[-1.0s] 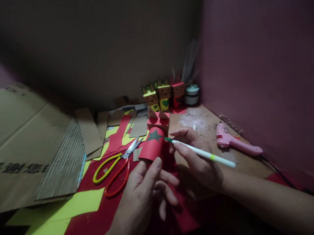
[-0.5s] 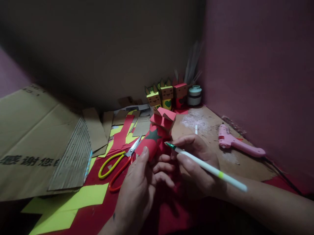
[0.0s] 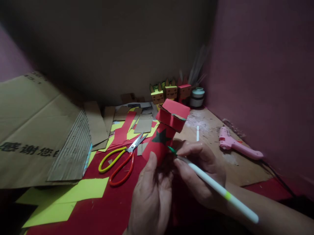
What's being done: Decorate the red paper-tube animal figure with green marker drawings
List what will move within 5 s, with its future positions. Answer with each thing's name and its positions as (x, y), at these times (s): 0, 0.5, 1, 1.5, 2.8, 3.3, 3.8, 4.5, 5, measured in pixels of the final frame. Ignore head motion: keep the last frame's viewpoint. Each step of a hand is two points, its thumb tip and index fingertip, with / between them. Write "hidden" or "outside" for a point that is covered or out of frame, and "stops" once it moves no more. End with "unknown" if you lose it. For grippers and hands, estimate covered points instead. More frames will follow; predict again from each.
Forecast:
red paper-tube animal figure with green star: (164, 133) (168, 136) (167, 137) (166, 137) stops
white marker with green tip: (212, 183) (208, 186) (205, 183) (203, 183) (211, 186) (211, 186) (209, 181) (209, 183) (211, 185)
left hand: (154, 149)/(163, 142) (160, 152)/(163, 143) unknown
right hand: (177, 162)/(179, 159) (174, 163)/(176, 162) (172, 161)/(174, 161) (173, 160)/(174, 161) (174, 163)/(176, 164) (176, 163)/(177, 167) (174, 163)/(178, 164) (174, 163)/(176, 164) (174, 165)/(177, 168)

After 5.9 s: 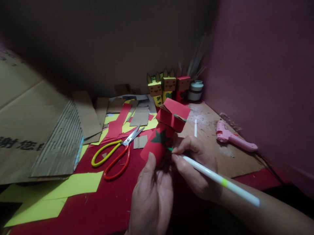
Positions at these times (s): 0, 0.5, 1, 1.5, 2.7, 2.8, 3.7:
red paper-tube animal figure with green star: (164, 132) (165, 132) (164, 132) (164, 132) (162, 131) (161, 132) (155, 129)
white marker with green tip: (213, 176) (212, 176) (215, 177) (211, 176) (216, 180) (217, 181) (214, 164)
left hand: (153, 150)/(158, 137) (154, 151)/(158, 136) (153, 151)/(158, 137) (153, 152)/(156, 137) (150, 151)/(155, 135) (149, 151)/(156, 135) (148, 148)/(166, 146)
right hand: (174, 157)/(178, 160) (172, 157)/(176, 158) (174, 158)/(178, 161) (173, 156)/(176, 159) (178, 161)/(180, 163) (178, 161)/(180, 163) (183, 145)/(187, 143)

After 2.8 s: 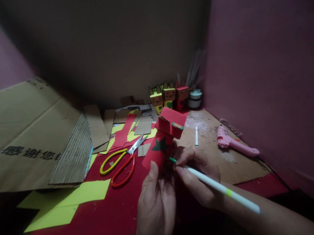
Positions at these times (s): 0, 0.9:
red paper-tube animal figure with green star: (163, 140) (157, 137)
white marker with green tip: (214, 184) (210, 168)
left hand: (152, 158)/(158, 143) (152, 155)/(167, 153)
right hand: (179, 167)/(180, 168) (182, 151)/(185, 150)

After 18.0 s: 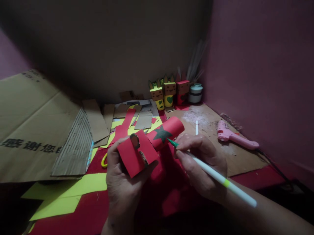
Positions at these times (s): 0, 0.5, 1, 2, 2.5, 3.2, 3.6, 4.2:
red paper-tube animal figure with green star: (151, 143) hidden hidden (171, 121) (173, 116) (169, 112) stops
white marker with green tip: (211, 172) (214, 179) (232, 151) (194, 128) (195, 122) (200, 127) (199, 128) (199, 132)
right hand: (179, 153)/(179, 156) (179, 160)/(179, 162) (200, 130)/(201, 123) (174, 141)/(175, 117) (182, 120)/(178, 114) (177, 138)/(181, 116) (175, 133)/(180, 118) (175, 134)/(181, 119)

